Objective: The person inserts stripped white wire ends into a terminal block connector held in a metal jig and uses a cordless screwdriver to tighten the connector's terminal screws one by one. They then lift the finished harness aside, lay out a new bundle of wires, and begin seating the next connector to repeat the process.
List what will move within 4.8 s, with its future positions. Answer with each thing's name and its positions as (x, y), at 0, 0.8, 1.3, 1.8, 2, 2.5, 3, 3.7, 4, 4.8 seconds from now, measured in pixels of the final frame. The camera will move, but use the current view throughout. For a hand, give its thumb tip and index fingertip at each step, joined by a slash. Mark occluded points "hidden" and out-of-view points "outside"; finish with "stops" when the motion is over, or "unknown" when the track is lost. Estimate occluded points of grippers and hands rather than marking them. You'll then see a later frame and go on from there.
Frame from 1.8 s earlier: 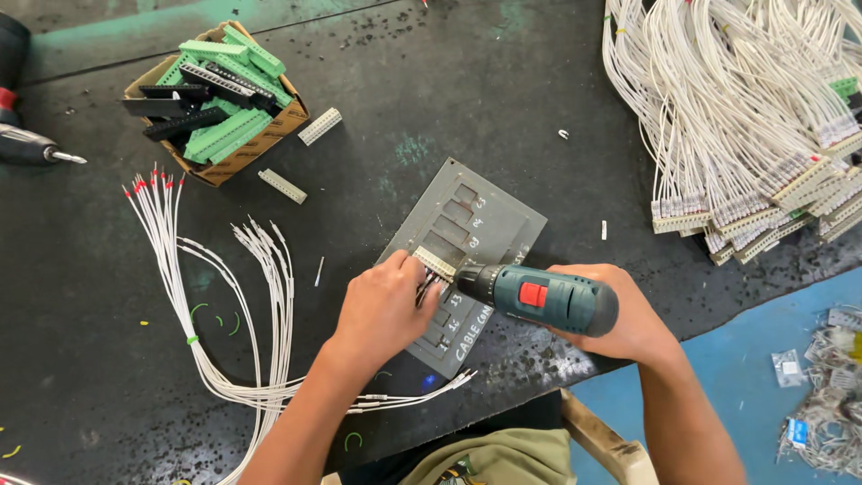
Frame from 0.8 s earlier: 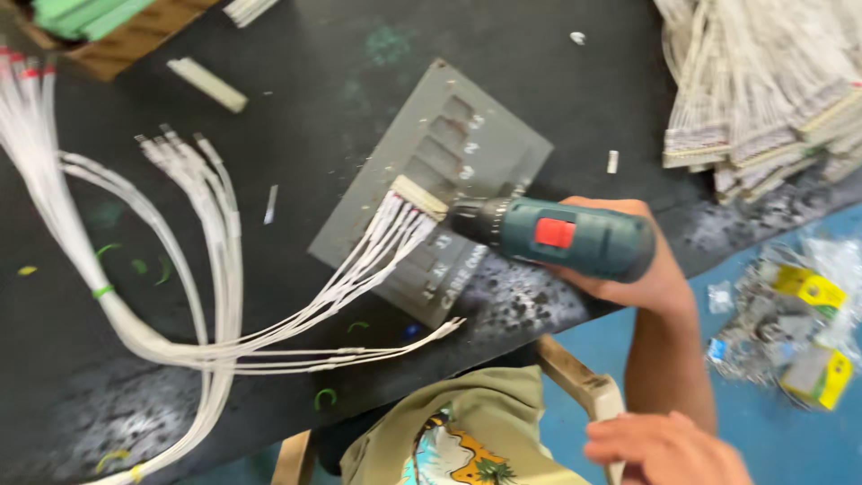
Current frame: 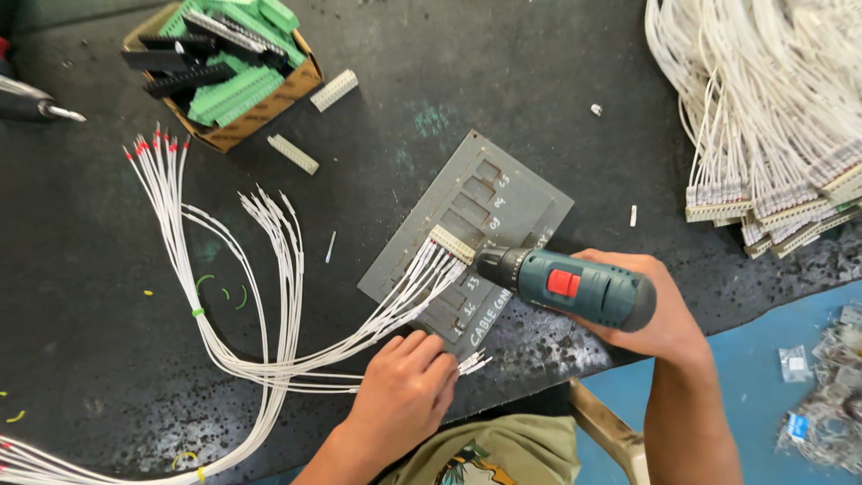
teal cordless screwdriver: (575, 286) (579, 287) (588, 300) (590, 302) (592, 304) (593, 304) (606, 284) (579, 279) (551, 267) (568, 258)
white wire bundle with red tips: (236, 366) (230, 357) (228, 358) (225, 362) stops
left hand: (454, 378)/(445, 374) (431, 264)/(424, 268) (433, 280)/(425, 282) (434, 281)/(424, 285) (438, 288)/(427, 290) (439, 283)/(431, 285) (439, 282)/(434, 286) (435, 287)/(434, 289) (434, 292)/(435, 291) (462, 371)/(453, 362)
right hand: (565, 309)/(562, 276) (574, 307)/(565, 271) (583, 316)/(573, 272) (586, 318)/(571, 274) (587, 319)/(572, 276) (586, 318)/(571, 277) (579, 322)/(583, 300) (567, 312)/(566, 288) (580, 294)/(576, 262) (564, 299)/(562, 277)

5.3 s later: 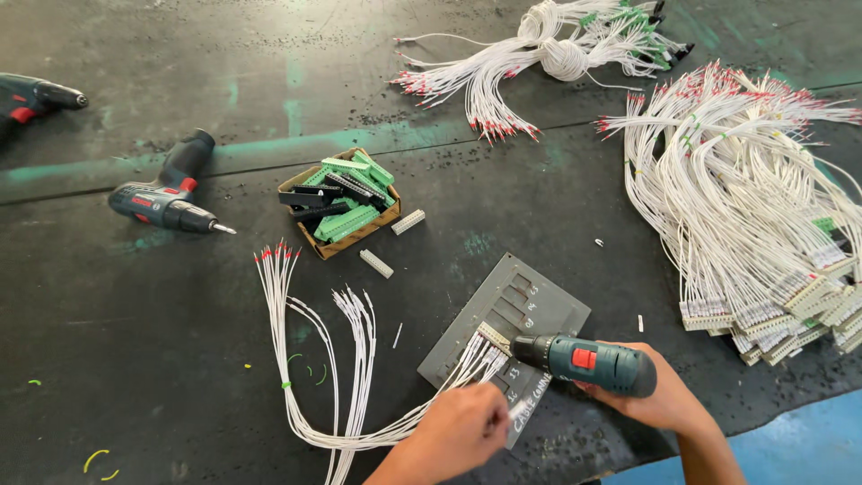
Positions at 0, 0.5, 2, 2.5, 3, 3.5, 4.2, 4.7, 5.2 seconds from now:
teal cordless screwdriver: (593, 362) (588, 360) (606, 372) (607, 373) (609, 374) (608, 378) (592, 360) (544, 337) (573, 341)
left hand: (506, 423)/(496, 417) (473, 374)/(465, 375) (475, 373)/(467, 375) (476, 370)/(470, 370) (470, 380)/(473, 374) (473, 382)/(476, 377) (475, 381)/(478, 375) (473, 384)/(476, 378) (499, 387)/(489, 386)
right hand: (584, 394)/(578, 375) (582, 392)/(578, 375) (594, 401)/(589, 377) (596, 402)/(589, 377) (598, 401)/(591, 377) (603, 405)/(595, 382) (578, 396)/(575, 377) (581, 356)/(573, 335) (584, 378)/(581, 356)

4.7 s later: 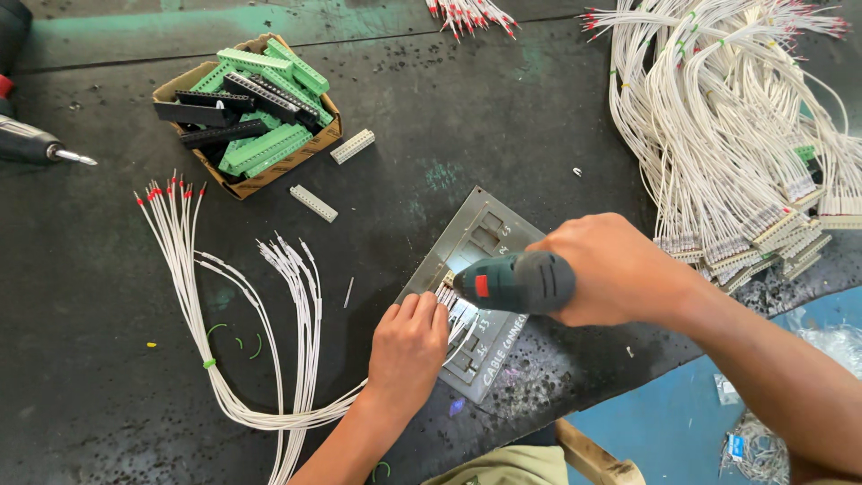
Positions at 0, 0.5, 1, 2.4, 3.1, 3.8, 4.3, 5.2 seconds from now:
teal cordless screwdriver: (515, 283) (543, 284) (551, 294) (558, 293) (562, 296) stops
left hand: (432, 331)/(435, 326) (461, 335)/(451, 336) (463, 335)/(456, 333) (448, 331)/(443, 334) (441, 328)/(430, 334) (443, 326)/(435, 334) (443, 326)/(433, 337) (445, 317)/(440, 328)
right hand: (554, 304)/(547, 281) (552, 321)/(549, 298) (538, 327)/(539, 311) (547, 329)/(545, 304) (550, 330)/(549, 306) stops

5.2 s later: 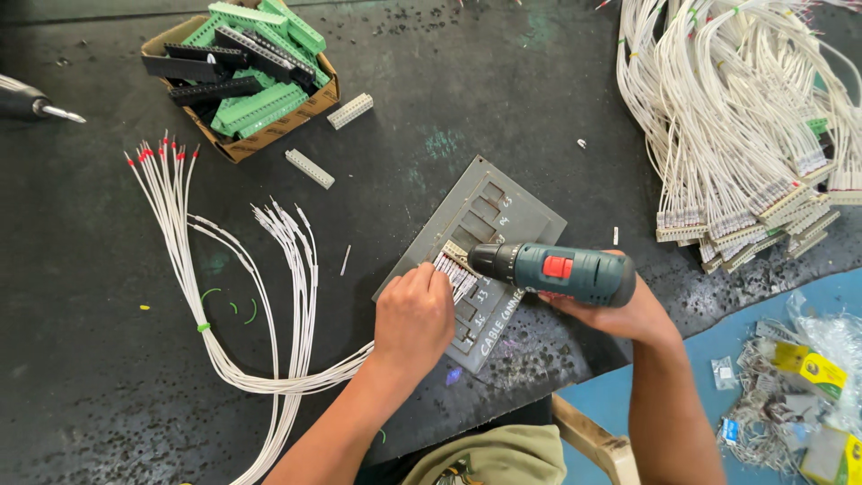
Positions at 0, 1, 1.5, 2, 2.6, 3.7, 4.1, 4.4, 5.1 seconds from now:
teal cordless screwdriver: (563, 272) (551, 270) (518, 252) (572, 310) (588, 258) (596, 263) stops
cream terminal block connector: (457, 255) (457, 255) (457, 255) (457, 255) (479, 262) (428, 239) (494, 317) (510, 465) (457, 260)
white wire bundle with red tips: (241, 381) (244, 383) (253, 380) (242, 372) (244, 369) (194, 357) (246, 390) (254, 397) (270, 406)
left hand: (444, 289)/(438, 299) (446, 290)/(440, 301) (443, 289)/(439, 294) (445, 283)/(418, 278) (444, 286)/(430, 284) (374, 270)/(391, 227) (460, 356)/(455, 345) (441, 467)/(427, 462) (446, 299)/(457, 303)
right hand: (549, 305)/(548, 284) (573, 295)/(561, 266) (558, 273)/(547, 252) (570, 316)/(562, 276) (582, 291)/(596, 248) (519, 300)/(517, 276) (499, 347)/(494, 300) (524, 480)/(523, 460) (469, 258)/(455, 248)

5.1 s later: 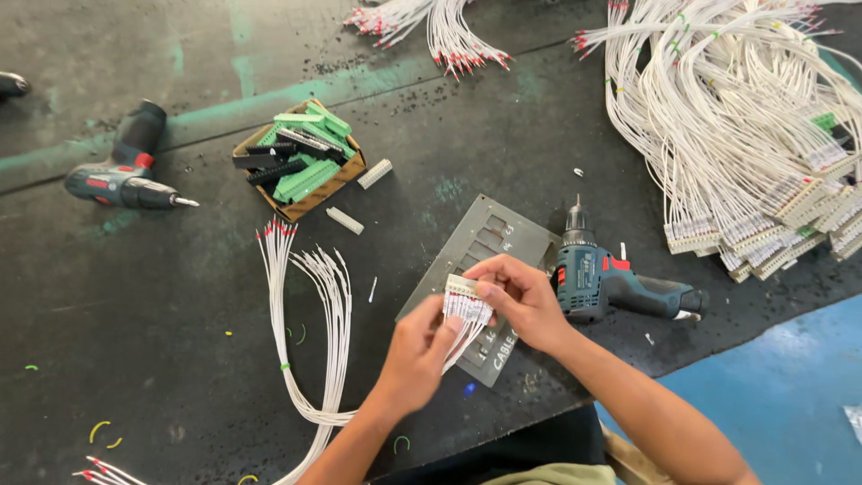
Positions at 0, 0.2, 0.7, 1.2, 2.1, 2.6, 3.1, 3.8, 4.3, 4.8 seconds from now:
cream terminal block connector: (466, 287) (459, 275) (465, 299) (469, 299) (462, 306) (463, 303) (459, 304) (467, 311) stops
left hand: (457, 321)/(467, 325) (445, 297)/(448, 300) (443, 325)/(442, 330) (446, 323)/(446, 323) (457, 334)/(460, 327) (460, 330)/(465, 323) (443, 326)/(444, 334) (451, 336)/(442, 344) (451, 334)/(445, 343) (455, 337)/(450, 344)
right hand: (478, 285)/(466, 278) (476, 274)/(459, 264) (480, 302)/(466, 287) (483, 306)/(468, 289) (479, 307)/(461, 294) (479, 304)/(461, 291) (480, 299)/(459, 292) (487, 295)/(465, 299) (481, 308)/(464, 297) (479, 304)/(462, 300)

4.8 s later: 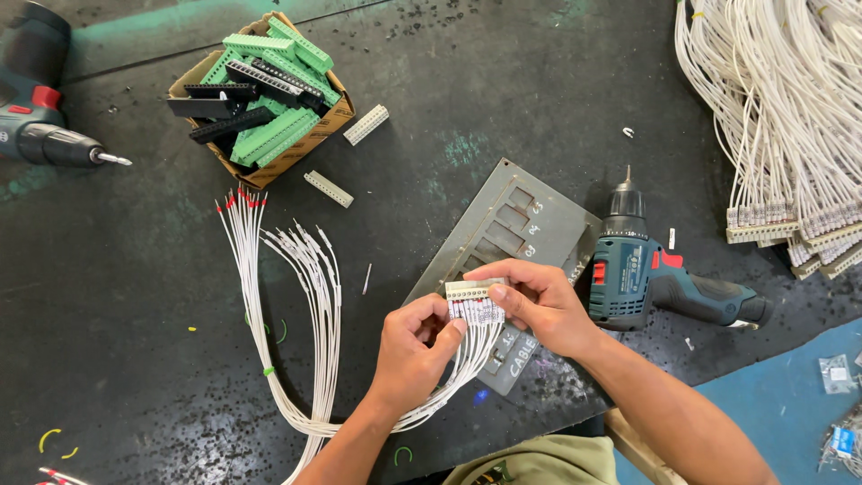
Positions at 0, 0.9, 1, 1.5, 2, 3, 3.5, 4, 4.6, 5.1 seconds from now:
cream terminal block connector: (474, 290) (472, 294) (472, 294) (471, 296) (470, 296) (463, 296) (462, 300) (461, 300) (459, 302) (449, 297)
left hand: (462, 324)/(457, 331) (464, 324)/(468, 323) (464, 322)/(472, 319) (470, 326)/(477, 316) (475, 333)/(480, 311) (469, 331)/(478, 313) (473, 336)/(480, 316) (473, 336)/(480, 317) (471, 336)/(479, 319) (466, 328)/(470, 314)

